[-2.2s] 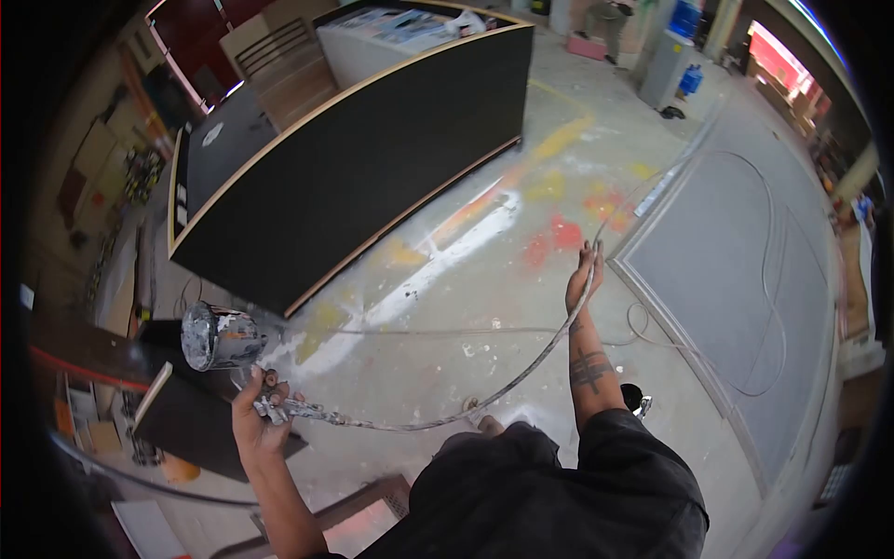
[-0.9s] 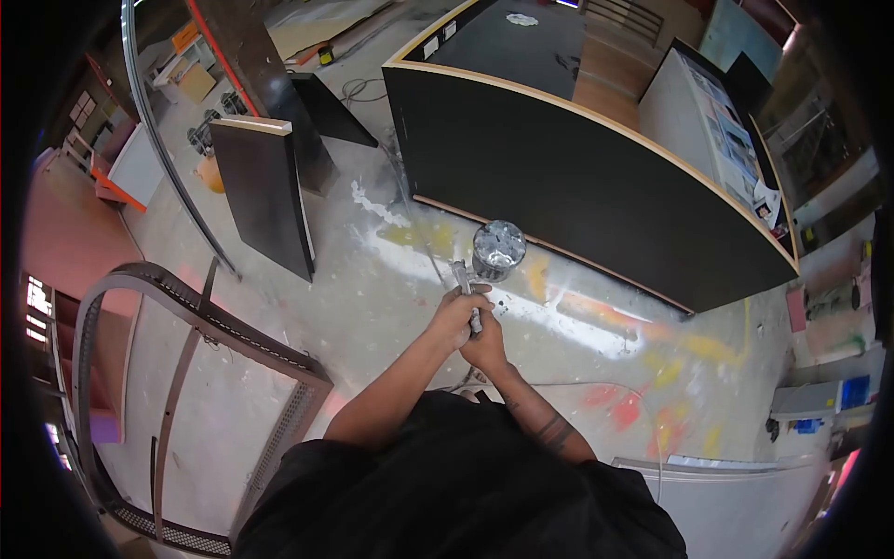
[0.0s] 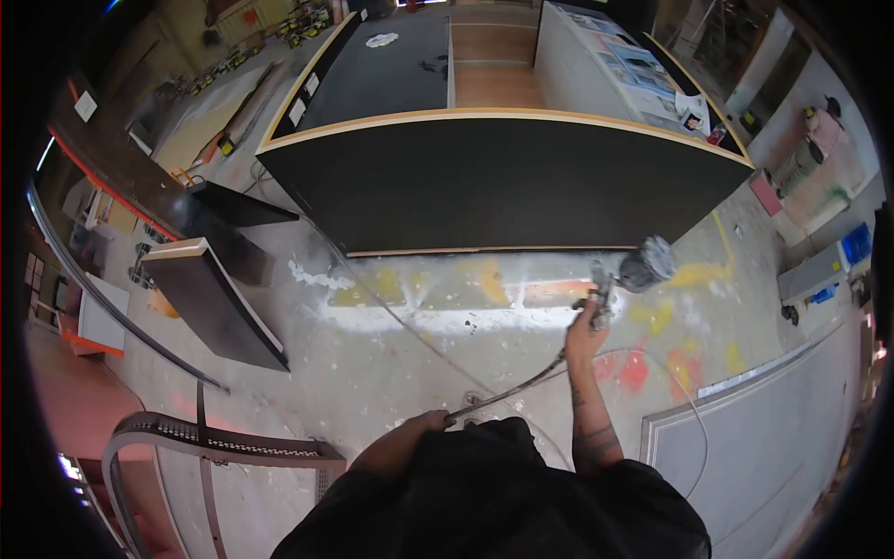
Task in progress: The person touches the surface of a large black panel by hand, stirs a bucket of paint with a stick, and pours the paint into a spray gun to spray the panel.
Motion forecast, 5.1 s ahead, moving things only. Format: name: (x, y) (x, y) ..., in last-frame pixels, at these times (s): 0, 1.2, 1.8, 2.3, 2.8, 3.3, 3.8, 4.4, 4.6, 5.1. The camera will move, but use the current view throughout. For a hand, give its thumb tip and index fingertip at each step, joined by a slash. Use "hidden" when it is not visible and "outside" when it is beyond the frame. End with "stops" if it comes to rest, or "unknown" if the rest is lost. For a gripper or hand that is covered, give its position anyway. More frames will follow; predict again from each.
paint-stained metal spray gun: (623, 277) (358, 212) (289, 222) (334, 229) (470, 224) (645, 229) (650, 258) (682, 240) (722, 238) (774, 240)
long grey air hose: (514, 390) (367, 347) (337, 352) (353, 363) (413, 345) (517, 326) (521, 363) (553, 345) (600, 328) (683, 289)
left hand: (457, 423)/(450, 422) (326, 390)/(327, 389) (310, 392)/(312, 393) (317, 393)/(318, 393) (350, 373)/(351, 369) (448, 353)/(443, 351) (439, 366)/(441, 362) (479, 355)/(480, 354) (529, 344)/(530, 342) (638, 319)/(634, 317)
right hand: (588, 302)/(579, 302) (345, 245)/(345, 249) (284, 254)/(284, 248) (320, 262)/(320, 261) (443, 246)/(439, 247) (622, 239)/(614, 239) (633, 277)/(623, 273) (664, 257)/(656, 258) (707, 249)/(700, 250) (760, 242)/(754, 240)

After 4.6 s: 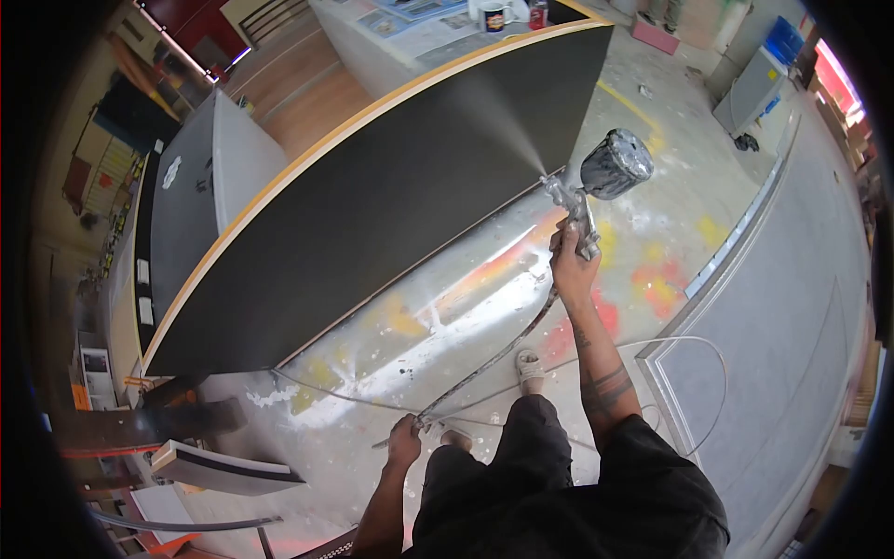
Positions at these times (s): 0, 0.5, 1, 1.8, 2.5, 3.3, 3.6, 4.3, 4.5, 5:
paint-stained metal spray gun: (590, 189) (689, 115) (700, 117) (709, 124) (607, 196) (263, 355) (203, 391) (213, 406) (247, 383) (403, 295)
long grey air hose: (494, 359) (580, 258) (587, 256) (589, 256) (520, 361) (377, 445) (338, 457) (346, 459) (368, 455) (433, 412)
left hand: (417, 427)/(417, 424) (519, 354)/(514, 349) (518, 356)/(517, 349) (515, 354)/(519, 347) (436, 430)/(437, 424) (371, 513)/(371, 508) (365, 526)/(363, 520) (364, 521)/(365, 517) (372, 516)/(371, 512) (393, 482)/(393, 477)
right hand: (569, 224)/(557, 230) (669, 130)/(657, 133) (685, 128)/(673, 130) (695, 131)/(684, 130) (593, 230)/(584, 234) (278, 384)/(283, 385) (221, 413)/(222, 411) (230, 426)/(232, 422) (265, 412)/(265, 407) (399, 336)/(399, 335)

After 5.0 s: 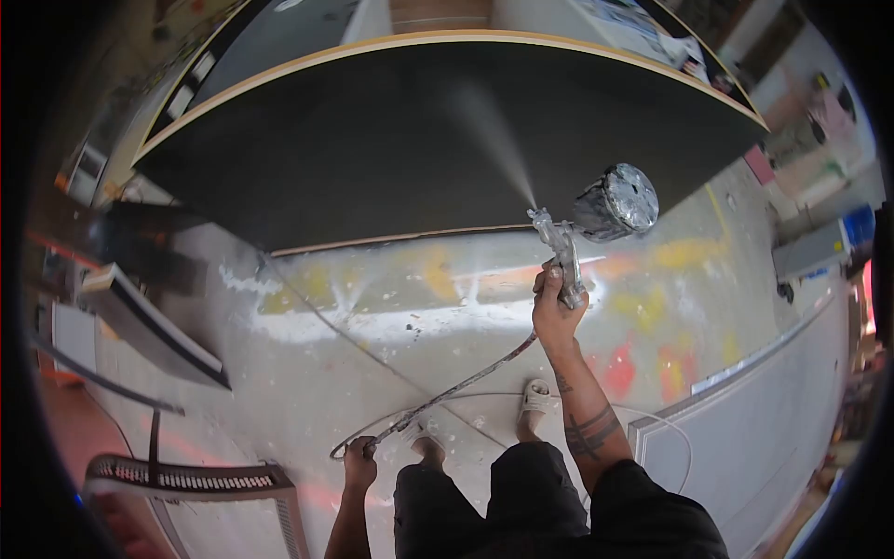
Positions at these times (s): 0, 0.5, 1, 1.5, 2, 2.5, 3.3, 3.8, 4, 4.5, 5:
paint-stained metal spray gun: (584, 226) (745, 244) (788, 250) (699, 247) (427, 215) (196, 225) (533, 221) (727, 241) (758, 241) (740, 244) (560, 240)
long grey air hose: (461, 386) (590, 344) (646, 314) (527, 370) (402, 395) (308, 398) (433, 391) (559, 350) (607, 329) (596, 327) (439, 397)
left hand: (371, 448)/(374, 442) (497, 409)/(499, 400) (558, 394)/(557, 384) (397, 439)/(402, 432) (330, 482)/(331, 472) (306, 505)/(307, 498) (335, 470)/(339, 463) (439, 427)/(447, 417) (496, 408)/(504, 394) (479, 411)/(486, 393) (335, 470)/(340, 462)
right hand: (550, 269)/(542, 270) (724, 256)/(715, 256) (774, 247)/(762, 249) (677, 267)/(664, 269) (411, 264)/(409, 267) (204, 265)/(209, 262) (499, 262)/(496, 267) (706, 252)/(695, 257) (742, 246)/(731, 249) (724, 250)/(713, 253) (534, 277)/(526, 279)

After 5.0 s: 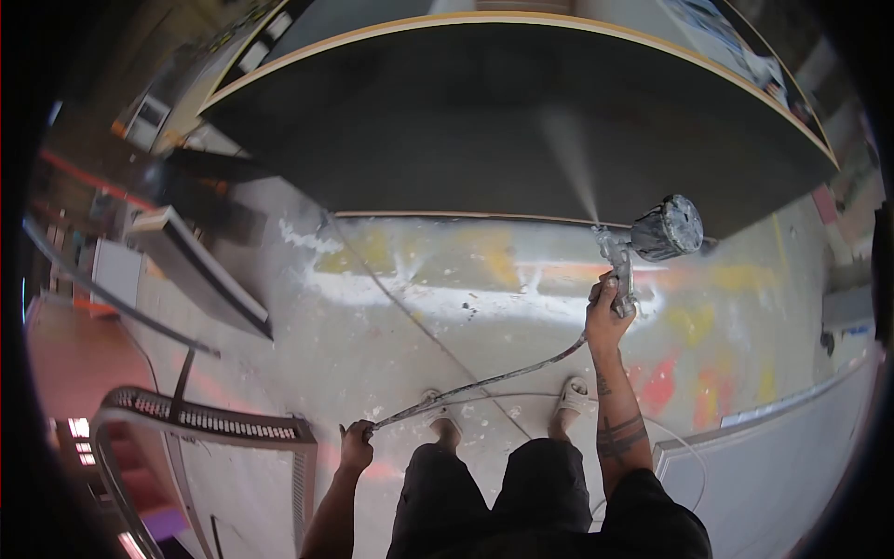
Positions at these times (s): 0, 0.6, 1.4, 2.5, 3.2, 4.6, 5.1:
paint-stained metal spray gun: (640, 246) (310, 184) (596, 230) (797, 288) (522, 221) (691, 261) (803, 300)
long grey air hose: (486, 382) (364, 368) (474, 379) (654, 338) (440, 386) (528, 374) (675, 350)
left hand: (366, 437)/(374, 430) (322, 464)/(326, 453) (360, 443)/(368, 435) (538, 413)/(551, 398) (346, 456)/(353, 445) (401, 432)/(414, 422) (566, 424)/(579, 411)
right hand: (609, 279)/(600, 279) (311, 225)/(314, 221) (561, 265)/(558, 266) (784, 286)/(772, 288) (502, 260)/(497, 265) (661, 280)/(653, 287) (790, 296)/(777, 300)

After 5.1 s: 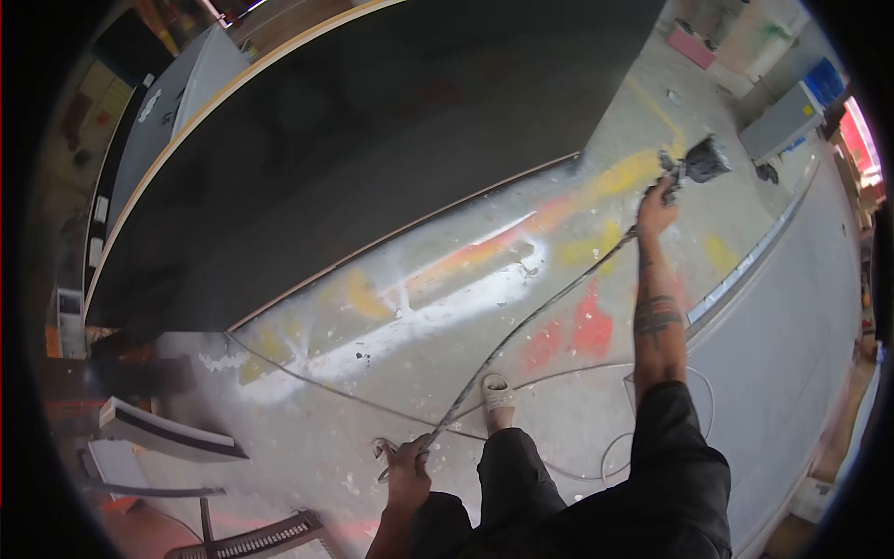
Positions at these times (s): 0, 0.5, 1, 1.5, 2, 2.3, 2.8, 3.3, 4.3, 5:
paint-stained metal spray gun: (684, 168) (581, 193) (287, 310) (171, 363) (254, 311) (411, 239) (669, 172) (557, 193) (181, 368) (442, 245)
long grey air hose: (521, 326) (446, 377) (331, 453) (280, 460) (320, 444) (376, 414) (509, 329) (440, 375) (282, 461) (399, 413)
left hand: (418, 458)/(425, 441) (355, 486)/(360, 473) (302, 532)/(302, 522) (299, 544)/(295, 535) (297, 527)/(296, 517) (317, 503)/(320, 493) (414, 460)/(419, 442) (355, 482)/(360, 467) (294, 543)/(292, 533) (335, 498)/(339, 485)
right hand: (662, 175)/(649, 187) (560, 222)/(551, 230) (292, 345)/(297, 348) (186, 385)/(187, 376) (261, 346)/(265, 343) (397, 280)/(399, 288) (645, 182)/(632, 195) (535, 224)/(529, 232) (196, 390)/(201, 380) (428, 284)/(430, 288)

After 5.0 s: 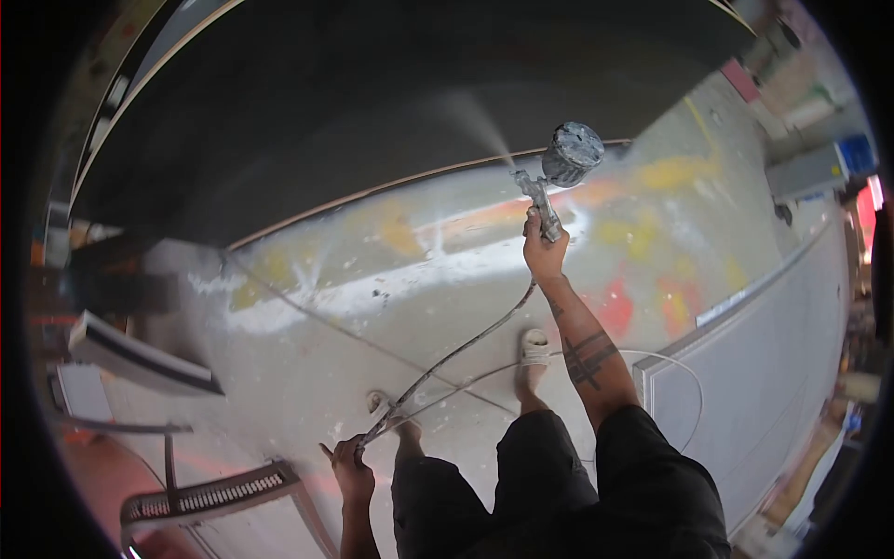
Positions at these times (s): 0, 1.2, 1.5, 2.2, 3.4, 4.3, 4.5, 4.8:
paint-stained metal spray gun: (553, 176) (554, 178) (357, 205) (213, 260) (706, 178) (288, 227) (228, 253) (214, 270)
long grey air hose: (448, 356) (442, 354) (350, 385) (302, 395) (570, 278) (316, 398) (291, 407) (306, 405)
left hand: (356, 455)/(364, 439) (350, 458)/(357, 443) (307, 488)/(308, 472) (295, 497)/(292, 482) (474, 402)/(477, 386) (294, 493)/(293, 482) stops
right hand: (530, 212)/(527, 217) (534, 208)/(527, 218) (350, 248)/(351, 253) (224, 291)/(229, 283) (688, 182)/(676, 189) (290, 265)/(294, 269) (237, 287)/(240, 278) (231, 299)/(236, 290)

